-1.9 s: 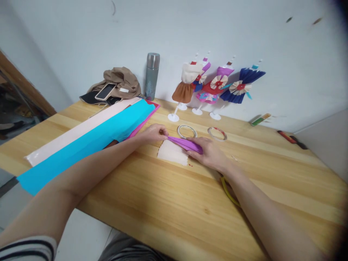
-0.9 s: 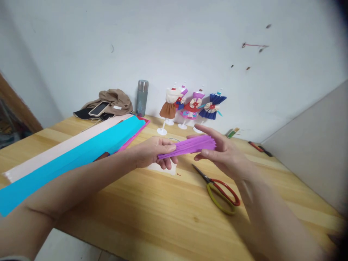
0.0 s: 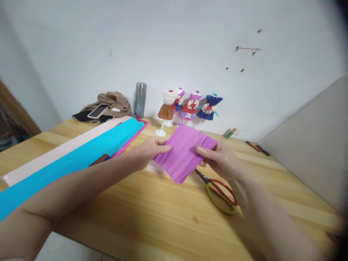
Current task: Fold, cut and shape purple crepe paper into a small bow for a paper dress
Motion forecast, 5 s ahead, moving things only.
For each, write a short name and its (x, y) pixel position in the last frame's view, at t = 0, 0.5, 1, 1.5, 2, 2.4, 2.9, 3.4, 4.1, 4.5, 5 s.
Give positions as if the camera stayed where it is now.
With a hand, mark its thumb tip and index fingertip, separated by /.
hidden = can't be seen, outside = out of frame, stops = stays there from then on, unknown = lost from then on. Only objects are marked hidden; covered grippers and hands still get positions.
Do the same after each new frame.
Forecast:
purple crepe paper piece: (184, 152) (176, 145) (183, 172) (178, 161) (182, 161) (179, 162) (178, 157) (179, 149) (177, 151) (174, 148) (176, 155)
left hand: (177, 149)/(175, 153) (166, 138)/(165, 139) (175, 160)/(170, 160) (170, 139)/(168, 142) (170, 137)/(164, 145) (167, 142)/(169, 139) (164, 142)/(164, 139) (169, 138)/(165, 139) (164, 136)/(166, 131) (163, 133)/(167, 127) (170, 142)/(168, 134)
right hand: (193, 149)/(199, 156) (204, 141)/(200, 139) (192, 142)/(195, 147) (194, 144)/(195, 143) (202, 138)/(203, 144) (197, 142)/(199, 142) (197, 143)/(197, 138) (198, 138)/(200, 145) (195, 141)/(198, 142) (192, 146)/(194, 142) (195, 144)/(200, 145)

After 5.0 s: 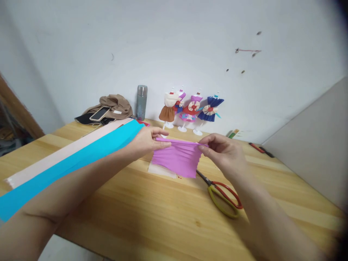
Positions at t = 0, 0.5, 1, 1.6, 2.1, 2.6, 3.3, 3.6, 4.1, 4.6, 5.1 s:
purple crepe paper piece: (177, 157) (177, 160) (177, 158) (176, 163) (175, 158) (175, 154) (176, 159) (173, 153) (175, 152) (179, 146) (171, 134)
left hand: (171, 144)/(169, 136) (165, 141)/(165, 140) (169, 138)/(167, 142) (168, 137)/(172, 136) (164, 136)/(169, 133) (166, 137)/(168, 136) (164, 139)/(167, 139) (162, 137)/(166, 137) (166, 137)/(165, 133) unknown
right hand: (196, 146)/(201, 147) (199, 145)/(203, 146) (200, 142)/(201, 142) (197, 144)/(198, 145) (197, 143)/(202, 145) (195, 144)/(199, 146) (195, 143)/(197, 142) (193, 144)/(198, 148) (195, 143)/(202, 148) (202, 138)/(206, 140) (189, 153)/(189, 132)

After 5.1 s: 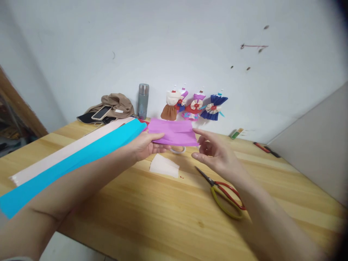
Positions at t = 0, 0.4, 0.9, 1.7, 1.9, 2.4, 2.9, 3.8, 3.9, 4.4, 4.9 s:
purple crepe paper piece: (173, 133) (174, 138) (188, 153) (184, 159) (183, 156) (184, 154) (182, 159) (179, 141) (181, 138) (184, 138) (184, 140)
left hand: (166, 134)/(168, 134) (165, 133)/(169, 136) (166, 124)/(166, 126) (169, 141)/(169, 143) (171, 143)/(167, 143) (175, 143)/(173, 143) (174, 148)/(167, 147) (168, 135)/(167, 134) (170, 134)/(167, 134) (173, 131)/(167, 133) (170, 130)/(165, 131)
right hand: (192, 152)/(191, 131) (191, 148)/(189, 149) (199, 142)/(198, 147) (201, 142)/(202, 149) (202, 141)/(202, 148) (200, 143)/(201, 148) (200, 142)/(200, 149) (202, 138)/(204, 142) (204, 137)/(206, 141) (207, 139)/(212, 140) (207, 139)/(213, 135)

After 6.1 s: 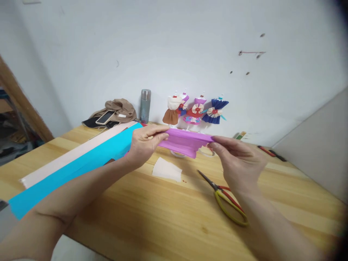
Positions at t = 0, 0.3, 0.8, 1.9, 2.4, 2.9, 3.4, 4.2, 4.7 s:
purple crepe paper piece: (184, 141) (184, 143) (183, 139) (188, 140) (188, 139) (189, 140) (189, 132) (188, 138) (188, 133)
left hand: (168, 134)/(170, 130) (167, 134)/(170, 131) (166, 134)/(168, 134) (170, 133)/(165, 134) (169, 135)/(165, 137) (170, 135)/(166, 133) (167, 135)/(171, 134) (164, 133)/(166, 136) (169, 133)/(163, 135)
right hand: (209, 141)/(214, 138) (210, 141)/(213, 138) (210, 141)/(212, 141) (210, 142)/(214, 144) (210, 142)/(214, 143) (212, 141)/(216, 142) (213, 141)/(214, 137) (211, 141)/(210, 142) (208, 142)/(214, 145)

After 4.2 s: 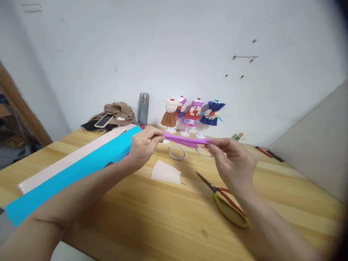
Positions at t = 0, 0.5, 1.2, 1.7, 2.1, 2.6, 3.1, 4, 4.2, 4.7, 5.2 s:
purple crepe paper piece: (186, 141) (186, 136) (187, 132) (187, 134) (187, 135) (186, 143) (187, 140) (187, 133) (187, 133) (186, 137) (186, 137)

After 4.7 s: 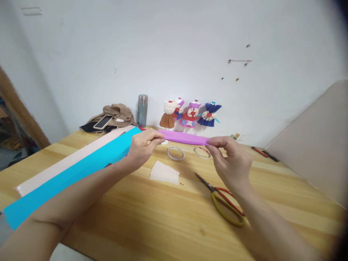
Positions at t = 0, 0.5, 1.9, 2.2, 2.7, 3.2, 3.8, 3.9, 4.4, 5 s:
purple crepe paper piece: (184, 138) (184, 138) (185, 141) (185, 141) (184, 140) (184, 139) (185, 146) (186, 149) (181, 151) (179, 150)
right hand: (208, 144)/(207, 146) (204, 144)/(208, 147) (203, 146)/(210, 148) (203, 146)/(209, 147) (205, 145)/(204, 141) (207, 144)/(203, 144) (209, 144)/(208, 148) (208, 145)/(208, 148) (201, 147)/(199, 146) (199, 147)/(203, 152)

